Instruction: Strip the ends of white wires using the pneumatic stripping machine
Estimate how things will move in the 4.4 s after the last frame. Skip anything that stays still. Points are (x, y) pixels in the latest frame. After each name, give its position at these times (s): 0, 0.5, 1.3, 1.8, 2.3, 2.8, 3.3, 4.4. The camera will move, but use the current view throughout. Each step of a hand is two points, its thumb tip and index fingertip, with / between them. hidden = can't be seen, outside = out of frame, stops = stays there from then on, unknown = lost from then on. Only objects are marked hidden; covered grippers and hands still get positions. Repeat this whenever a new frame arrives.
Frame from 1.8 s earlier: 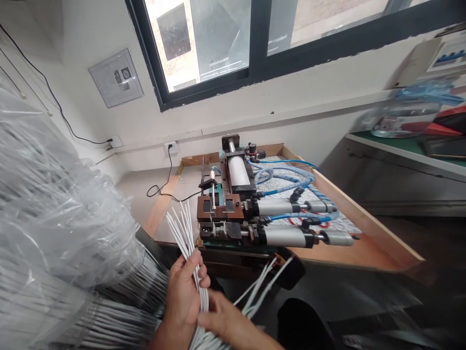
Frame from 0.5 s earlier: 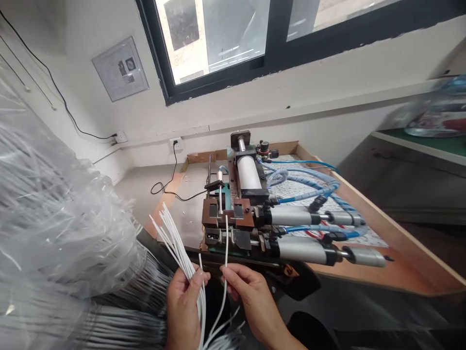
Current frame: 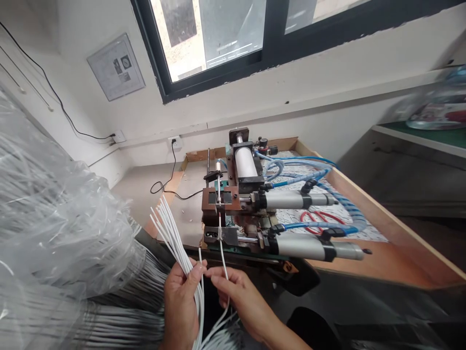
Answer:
bundle of white wires: (191, 278) (191, 272) (195, 258) (198, 264) (191, 277) (184, 274) (189, 254) (205, 313)
left hand: (201, 265)/(198, 265) (200, 255)/(197, 258) (194, 235)/(193, 231) (206, 254)/(203, 251) (201, 261)/(198, 259) (191, 248)/(189, 249) (194, 233)/(190, 234) (226, 301)/(219, 301)
right hand: (211, 276)/(204, 278) (213, 278)/(208, 289) (222, 249)/(220, 257) (219, 255)/(218, 268) (219, 270)/(213, 281) (217, 286)/(211, 298) (223, 248)/(217, 256) (234, 285)/(242, 304)

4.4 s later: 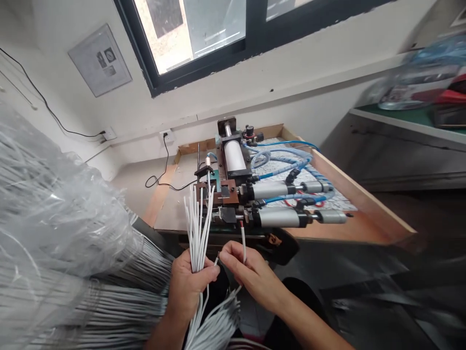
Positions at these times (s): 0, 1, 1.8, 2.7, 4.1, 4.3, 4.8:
bundle of white wires: (198, 277) (186, 280) (165, 255) (182, 228) (201, 257) stops
left hand: (217, 267)/(210, 268) (203, 264)/(199, 266) (171, 232)/(169, 233) (186, 212)/(184, 210) (208, 250)/(207, 248) (203, 247)/(204, 248) (206, 250)/(204, 251)

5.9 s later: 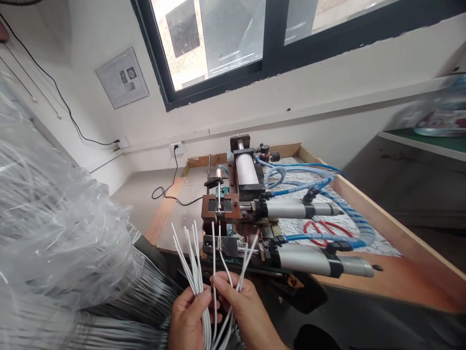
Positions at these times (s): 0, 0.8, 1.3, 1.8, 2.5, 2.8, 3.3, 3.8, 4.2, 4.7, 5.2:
bundle of white wires: (204, 303) (205, 305) (206, 304) (208, 304) (209, 302) (213, 305) (216, 302) (219, 303) (219, 300) (226, 301) (229, 302)
left hand: (209, 289)/(211, 290) (209, 288)/(208, 287) (206, 282)/(207, 286) (209, 283)/(210, 285) (209, 282)/(211, 286) (206, 280)/(210, 279) (210, 281)/(209, 282) (202, 270)/(205, 267) (211, 277)/(214, 280) (207, 274)/(213, 276) (206, 276)/(210, 276)
right hand: (215, 276)/(213, 287) (211, 270)/(209, 281) (224, 263)/(225, 277) (218, 268)/(218, 282) (214, 265)/(213, 276) (224, 265)/(223, 276) (210, 272)/(206, 281) (222, 255)/(221, 258) (215, 259)/(211, 266) (221, 258)/(220, 270) (223, 264)/(221, 274)

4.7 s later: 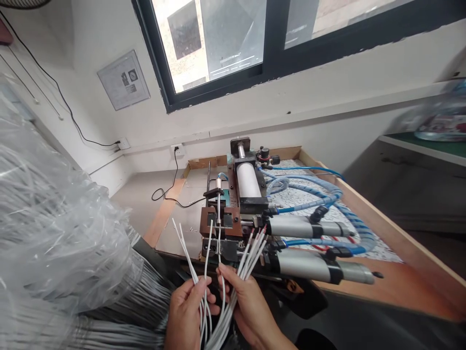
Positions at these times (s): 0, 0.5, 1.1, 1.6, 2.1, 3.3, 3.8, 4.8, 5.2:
bundle of white wires: (224, 306) (227, 307) (225, 307) (232, 311) (228, 314) (236, 309) (235, 308) (242, 302) (239, 296)
left hand: (205, 278)/(212, 281) (204, 281)/(208, 280) (215, 292)/(210, 297) (201, 280)/(208, 284) (206, 281)/(214, 280) (220, 296)/(216, 269) (217, 289)/(222, 276) (210, 282)/(215, 272) (209, 277)/(215, 272)
right hand: (220, 262)/(218, 274) (221, 268)/(220, 278) (214, 271)/(210, 278) (221, 278)/(217, 287) (211, 295)/(210, 295) (215, 294)/(213, 295) (223, 276)/(220, 287) (227, 278)/(225, 293) (226, 272)/(225, 291)

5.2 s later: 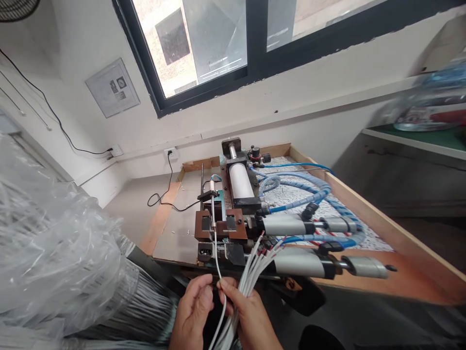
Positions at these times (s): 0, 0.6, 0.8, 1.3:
bundle of white wires: (237, 301) (224, 335) (221, 346) (234, 329)
left hand: (206, 284)/(213, 277) (208, 295)/(217, 285) (208, 306)/(215, 301) (198, 279)/(200, 274)
right hand: (223, 278)/(223, 297) (210, 331)/outside (209, 331)/outside (216, 300)/(216, 305)

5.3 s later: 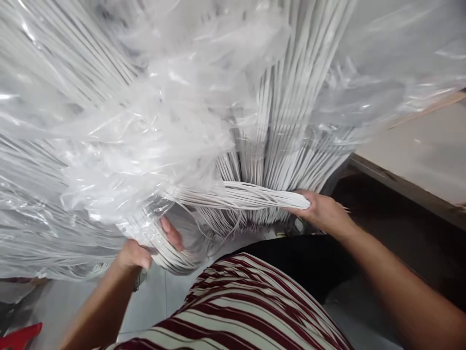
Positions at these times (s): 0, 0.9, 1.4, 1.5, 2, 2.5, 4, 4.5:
bundle of white wires: (208, 197) (244, 238) (241, 224) (241, 228) (269, 236) (295, 250) hidden hidden
right hand: (285, 208)/(289, 203) (423, 222)/(354, 205) (382, 228)/(367, 233) (385, 237)/(362, 243) (430, 309)/(431, 283) outside unknown

